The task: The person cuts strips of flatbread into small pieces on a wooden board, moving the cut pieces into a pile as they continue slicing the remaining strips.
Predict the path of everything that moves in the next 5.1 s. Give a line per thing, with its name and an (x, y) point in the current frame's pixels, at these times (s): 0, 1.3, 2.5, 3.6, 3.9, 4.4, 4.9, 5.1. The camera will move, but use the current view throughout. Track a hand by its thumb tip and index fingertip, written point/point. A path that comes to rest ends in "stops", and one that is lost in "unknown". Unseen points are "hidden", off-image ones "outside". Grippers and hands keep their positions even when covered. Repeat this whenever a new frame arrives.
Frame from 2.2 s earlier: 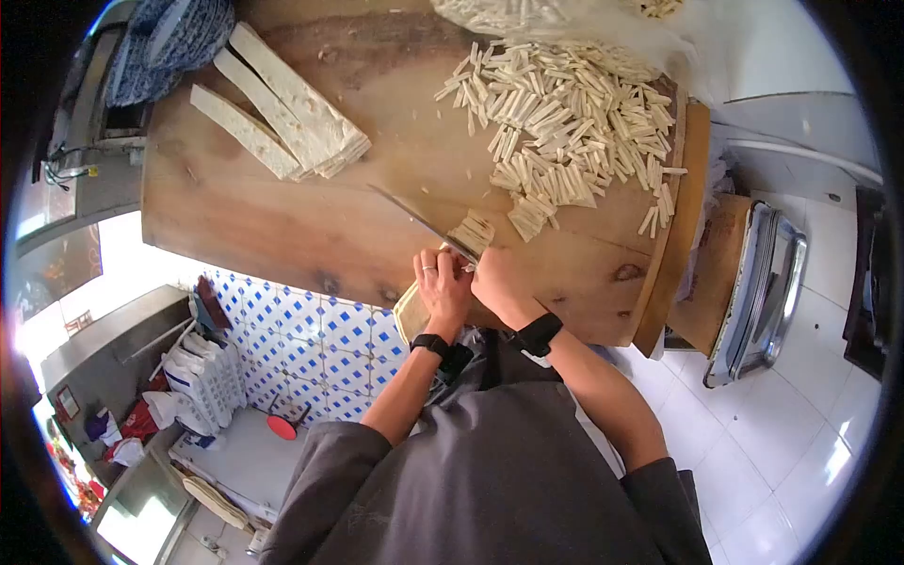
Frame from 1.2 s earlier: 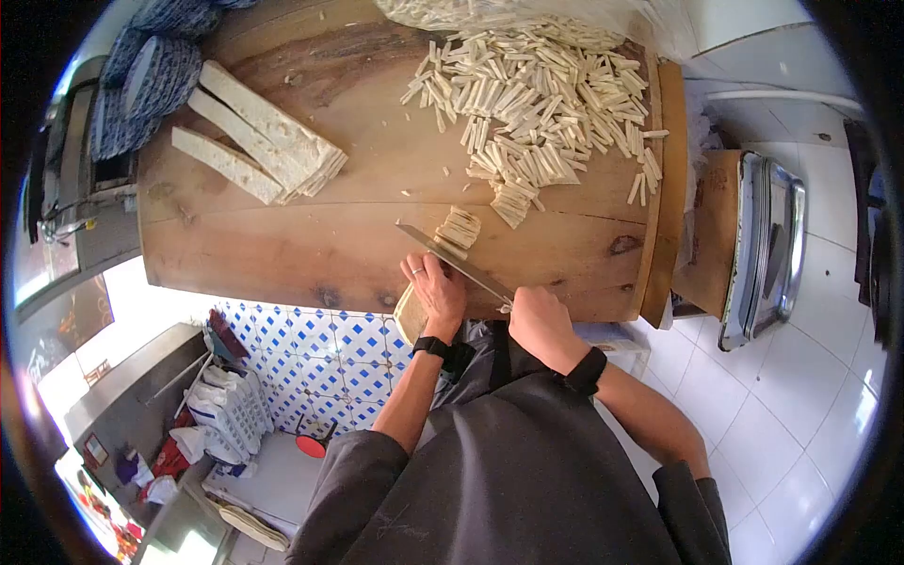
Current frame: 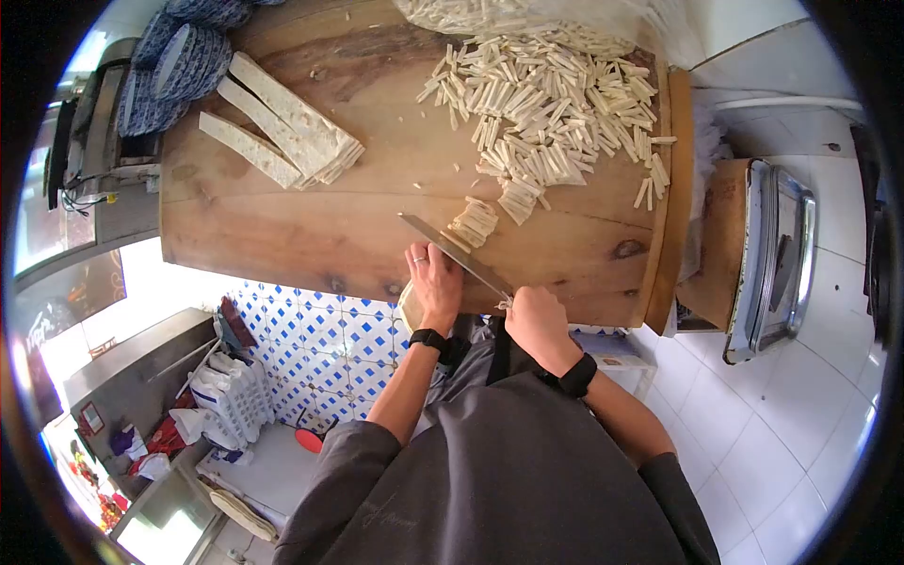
kitchen knife: (459, 257) (416, 231) (450, 260) (497, 243) (449, 256) (450, 264) (443, 259) (435, 250)
bunch of cut flatbread pieces: (475, 222) (475, 222) (475, 222) (509, 222) stops
right hand: (511, 309)/(520, 311) (471, 268)/(478, 268) (501, 314)/(511, 317) (520, 291)/(534, 295) (499, 312)/(510, 316) (503, 315)/(512, 317) (499, 307)/(504, 307) (487, 297)/(493, 296)

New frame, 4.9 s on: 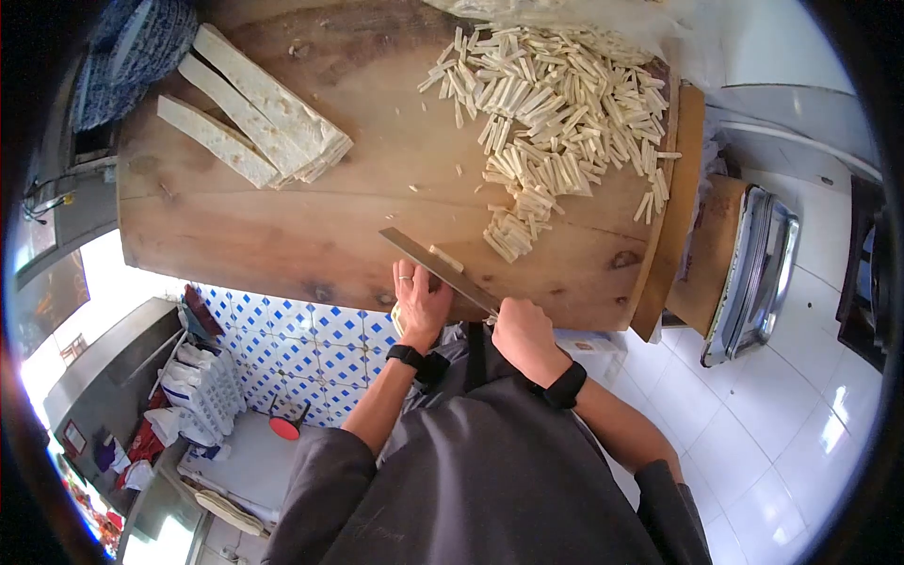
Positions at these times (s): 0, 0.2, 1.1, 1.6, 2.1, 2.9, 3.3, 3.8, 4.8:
kitchen knife: (444, 271) (433, 260) (458, 263) (451, 284) (454, 280) (418, 248) (452, 278) (446, 284) (470, 234)
right hand: (503, 324)/(507, 323) (491, 313)/(496, 311) (507, 319)/(516, 323) (502, 336)/(511, 336) (513, 330)/(519, 329) (473, 301)/(483, 302) (504, 334)/(513, 336) (503, 336)/(509, 336) (512, 289)/(521, 291)

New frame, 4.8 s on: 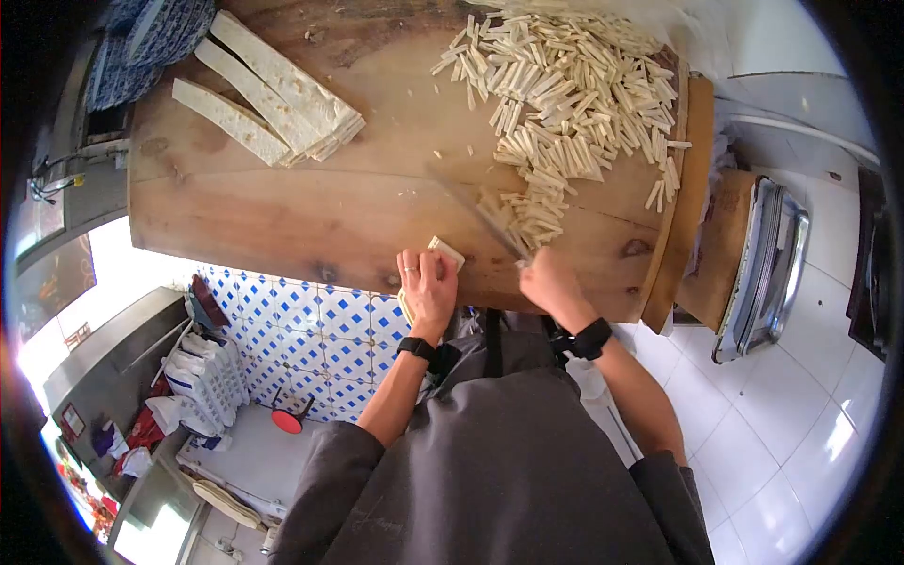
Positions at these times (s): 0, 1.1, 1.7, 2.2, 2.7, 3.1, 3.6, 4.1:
kitchen knife: (480, 216) (451, 261) (410, 229) (504, 215) (501, 234) (505, 231) (502, 232) (492, 232)
stack of flatbread strips: (431, 274) (428, 285) (426, 285) (439, 274) (433, 278) (412, 268) (399, 232) (403, 217)
bunch of cut flatbread pieces: (537, 215) (541, 223) (541, 223) (565, 221) (583, 218) stops
left hand: (441, 257)/(436, 260) (445, 268)/(440, 262) (443, 270)/(439, 265) (460, 274)/(442, 256) (450, 280)/(428, 263) (431, 268)/(405, 251) (415, 214)/(378, 203) (425, 212)/(391, 201)
right hand: (522, 272)/(531, 275) (508, 320)/(514, 320) (467, 285)/(473, 281) (542, 271)/(551, 276) (532, 297)/(546, 302) (536, 294)/(551, 298) (532, 294)/(543, 299) (525, 296)/(538, 301)

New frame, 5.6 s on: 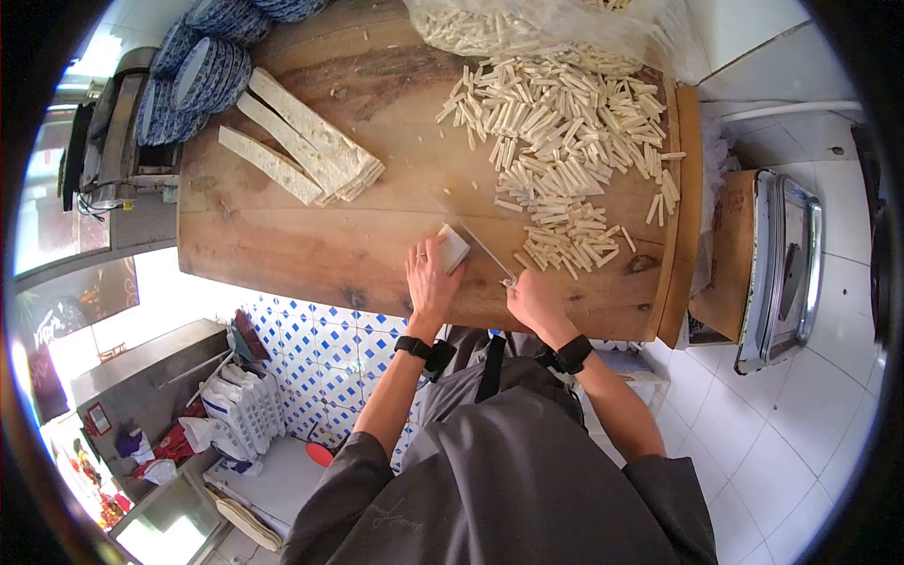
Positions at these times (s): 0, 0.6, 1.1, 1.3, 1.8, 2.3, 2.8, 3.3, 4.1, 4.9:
kitchen knife: (477, 242) (474, 242) (470, 244) (464, 247) (478, 241) (470, 261) (472, 266) (461, 250) (446, 227) (462, 258)
stack of flatbread strips: (442, 261) (446, 261) (443, 262) (432, 274) (437, 271) (434, 276) stops
left hand: (461, 263)/(440, 239) (461, 274)/(434, 240) (456, 257)/(436, 238) (447, 239)/(441, 241) (447, 239)/(438, 242) (452, 251)/(435, 239) (447, 250)/(436, 240) stops
right hand: (507, 287)/(520, 290) (504, 299)/(514, 298) (503, 301)/(512, 301) (497, 308)/(505, 307) (498, 293)/(519, 314) (496, 304)/(513, 331) (495, 306)/(516, 337) (479, 282)/(504, 327) (464, 265)/(485, 299) (481, 291)/(506, 331)

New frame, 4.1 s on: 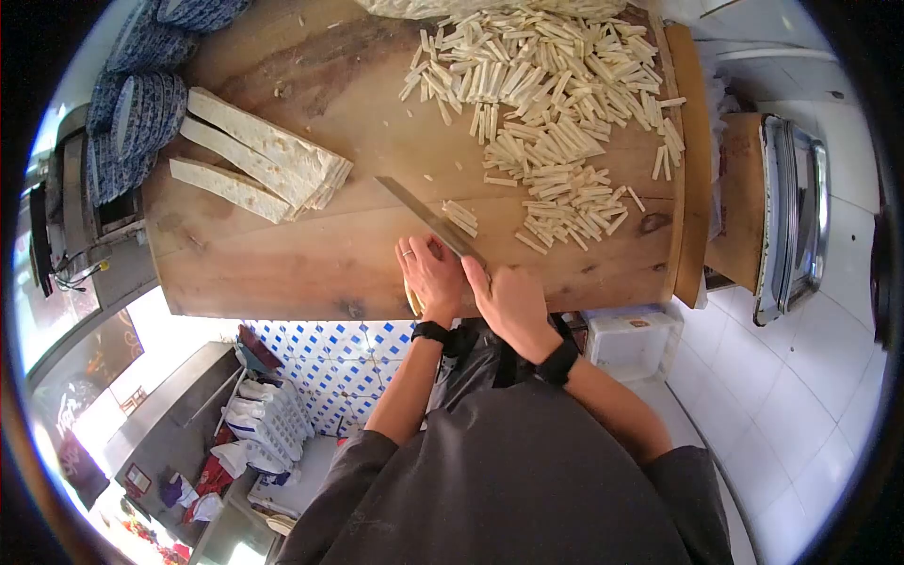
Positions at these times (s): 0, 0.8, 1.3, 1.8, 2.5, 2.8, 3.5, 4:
kitchen knife: (435, 223) (460, 257) (402, 204) (446, 252) (454, 264) (437, 242) (437, 250) (446, 269)
right hand: (463, 265)/(493, 293) (488, 293)/(520, 325) (429, 242)/(463, 274) (478, 296)/(506, 321) (480, 306)/(510, 337) (462, 282)/(494, 319) (468, 294)/(498, 314) (477, 312)/(503, 336)

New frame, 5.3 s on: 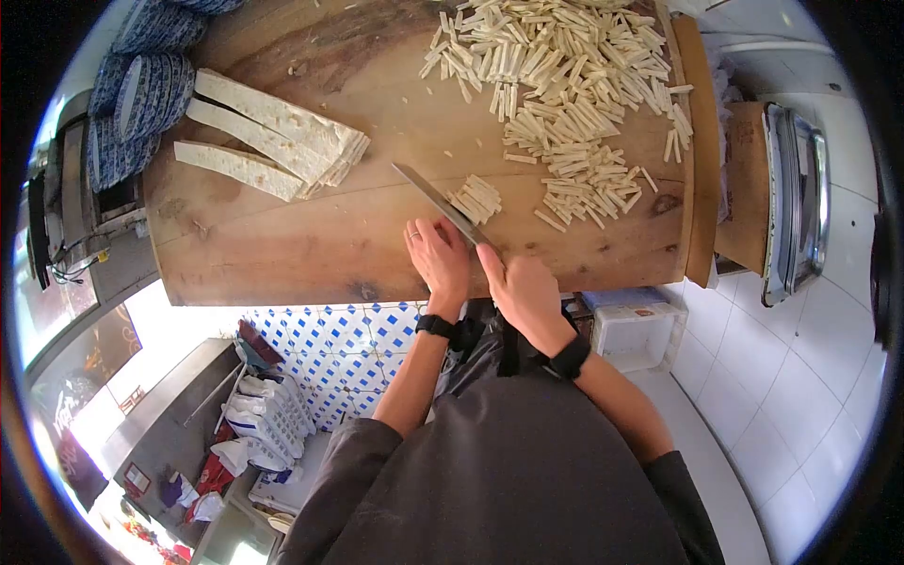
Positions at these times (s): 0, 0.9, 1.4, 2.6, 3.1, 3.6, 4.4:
kitchen knife: (444, 206) (469, 243) (430, 207) (472, 253) (470, 251) (429, 222) (490, 248)
stack of flatbread strips: (442, 249) (445, 257) (444, 259) (458, 271) (458, 268) (459, 265) (458, 259)
bunch of cut flatbread pieces: (475, 201) (475, 201) (475, 201) (475, 201) (475, 201) (475, 201) (516, 198)
left hand: (447, 222)/(438, 228) (449, 238)/(437, 236) (446, 243)/(439, 243) (454, 251)/(447, 249) (457, 247)/(446, 248) (457, 250)/(449, 251) (450, 253)/(447, 260)
right hand: (483, 250)/(507, 281) (498, 284)/(526, 316) (455, 245)/(488, 279) (513, 287)/(546, 314) (512, 288)/(542, 311) (458, 253)/(501, 281) (521, 261)/(558, 273)

